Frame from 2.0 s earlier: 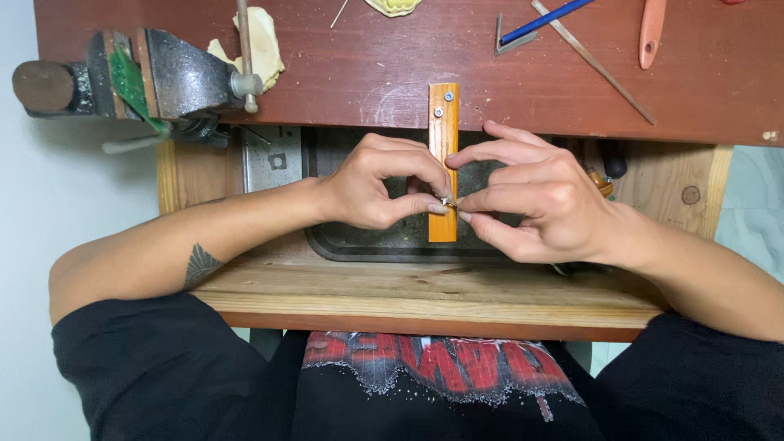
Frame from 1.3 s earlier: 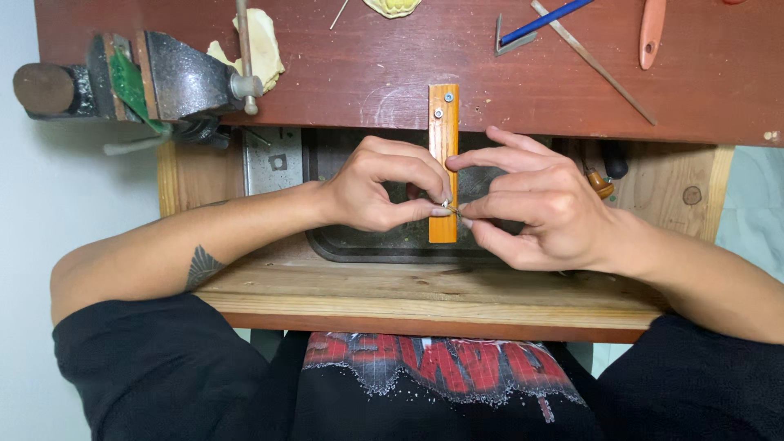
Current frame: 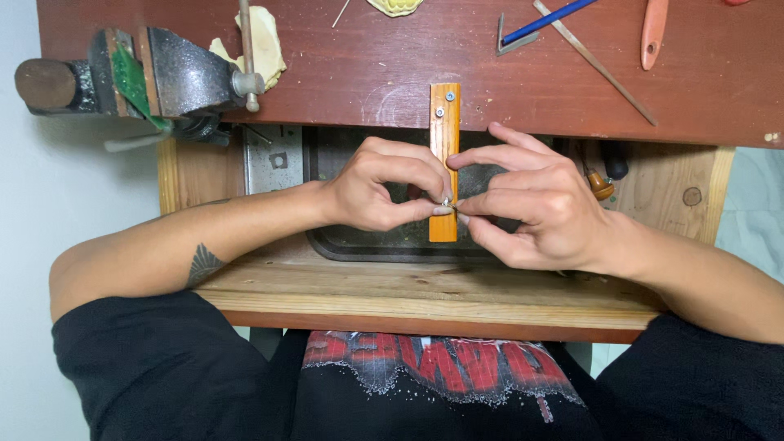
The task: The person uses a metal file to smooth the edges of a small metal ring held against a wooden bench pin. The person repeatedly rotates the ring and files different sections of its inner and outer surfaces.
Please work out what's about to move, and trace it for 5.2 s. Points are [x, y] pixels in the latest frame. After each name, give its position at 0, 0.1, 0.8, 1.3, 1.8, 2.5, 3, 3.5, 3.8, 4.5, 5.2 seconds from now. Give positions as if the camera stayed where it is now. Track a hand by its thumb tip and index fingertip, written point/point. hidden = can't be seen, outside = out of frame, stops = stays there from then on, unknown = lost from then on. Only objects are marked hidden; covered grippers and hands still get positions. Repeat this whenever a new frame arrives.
small silver ring: [446, 202] [446, 201] [447, 202] [446, 203] [448, 204] [447, 203] [448, 202] [447, 201] [446, 199] [450, 202] [455, 234]
thin metal needle file: [457, 209] [457, 210] [458, 210] [459, 210] [459, 210] [459, 209] [460, 209] [459, 207] [461, 204] [491, 186] [480, 259]
left hand: [445, 202]/[438, 201] [444, 204]/[439, 200] [446, 205]/[441, 201] [446, 206]/[440, 200] [447, 206]/[445, 199] [446, 207]/[447, 197] [449, 206]/[447, 196] [448, 206]/[447, 196] [448, 205]/[446, 194] [444, 212]/[444, 190] [450, 252]/[446, 224]
right hand: [464, 213]/[463, 212] [467, 217]/[463, 214] [466, 214]/[465, 214] [467, 214]/[464, 214] [466, 215]/[465, 212] [469, 215]/[468, 215] [468, 214]/[468, 213] [467, 211]/[466, 211] [476, 208]/[474, 212] [495, 195]/[503, 188] [491, 264]/[491, 261]

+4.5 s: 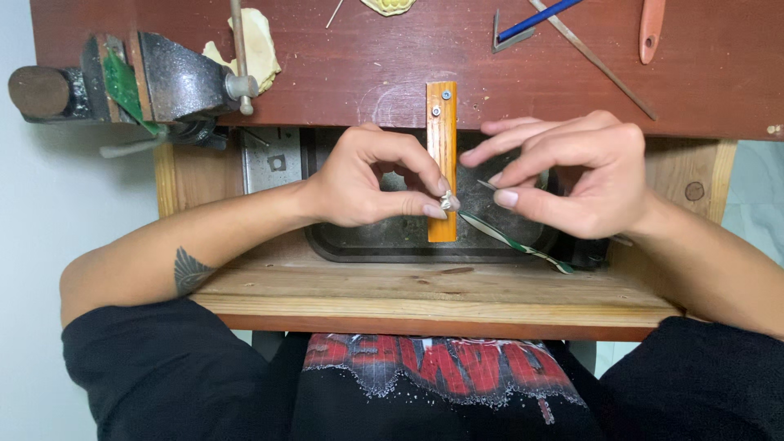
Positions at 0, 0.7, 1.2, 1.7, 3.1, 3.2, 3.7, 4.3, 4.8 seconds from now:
small silver ring: [447, 202] [452, 234] [452, 229] [449, 228] [448, 232] [449, 232] [450, 223] [436, 201] [437, 201]
thin metal needle file: [488, 185] [477, 260] [478, 255] [480, 259] [477, 262] [477, 262] [475, 269] [459, 213] [452, 209]
left hand: [441, 212]/[441, 189] [446, 253]/[443, 225] [447, 243]/[450, 214] [442, 236]/[455, 215] [441, 241]/[453, 217] [441, 241]/[452, 217] [442, 234]/[450, 209] [440, 215]/[437, 194] [440, 214]/[431, 201]
right hand: [492, 194]/[500, 187] [488, 265]/[488, 262] [490, 260]/[489, 257] [489, 263]/[490, 261] [486, 266]/[486, 264] [486, 267]/[486, 262] [488, 274]/[492, 272] [469, 217]/[469, 222] [465, 213]/[462, 215]

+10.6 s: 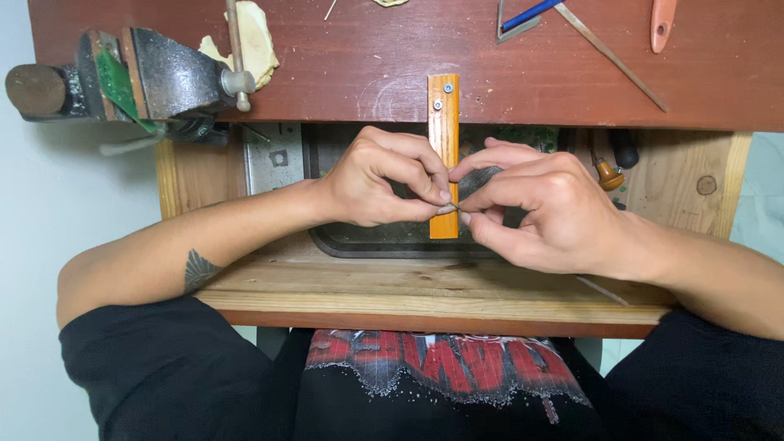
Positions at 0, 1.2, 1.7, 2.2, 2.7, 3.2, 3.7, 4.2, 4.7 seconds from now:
small silver ring: [447, 203] [447, 204] [446, 203] [446, 204] [446, 203] [447, 204] [447, 204] [441, 201] [439, 182]
thin metal needle file: [458, 208] [458, 209] [456, 207] [457, 208] [457, 207] [457, 207] [458, 208] [463, 209] [477, 183]
left hand: [450, 207]/[440, 203] [449, 209]/[439, 204] [448, 208]/[437, 203] [448, 208]/[437, 203] [450, 206]/[442, 201] [450, 205]/[445, 201] [448, 203]/[443, 202] [443, 211]/[443, 198] [442, 199]/[437, 176]
right hand: [469, 212]/[469, 219] [464, 215]/[467, 219] [462, 213]/[467, 216] [460, 218]/[464, 214] [460, 218]/[467, 214] [463, 221]/[468, 214] [464, 221]/[469, 214] [473, 212]/[479, 218] [484, 192]/[494, 194]

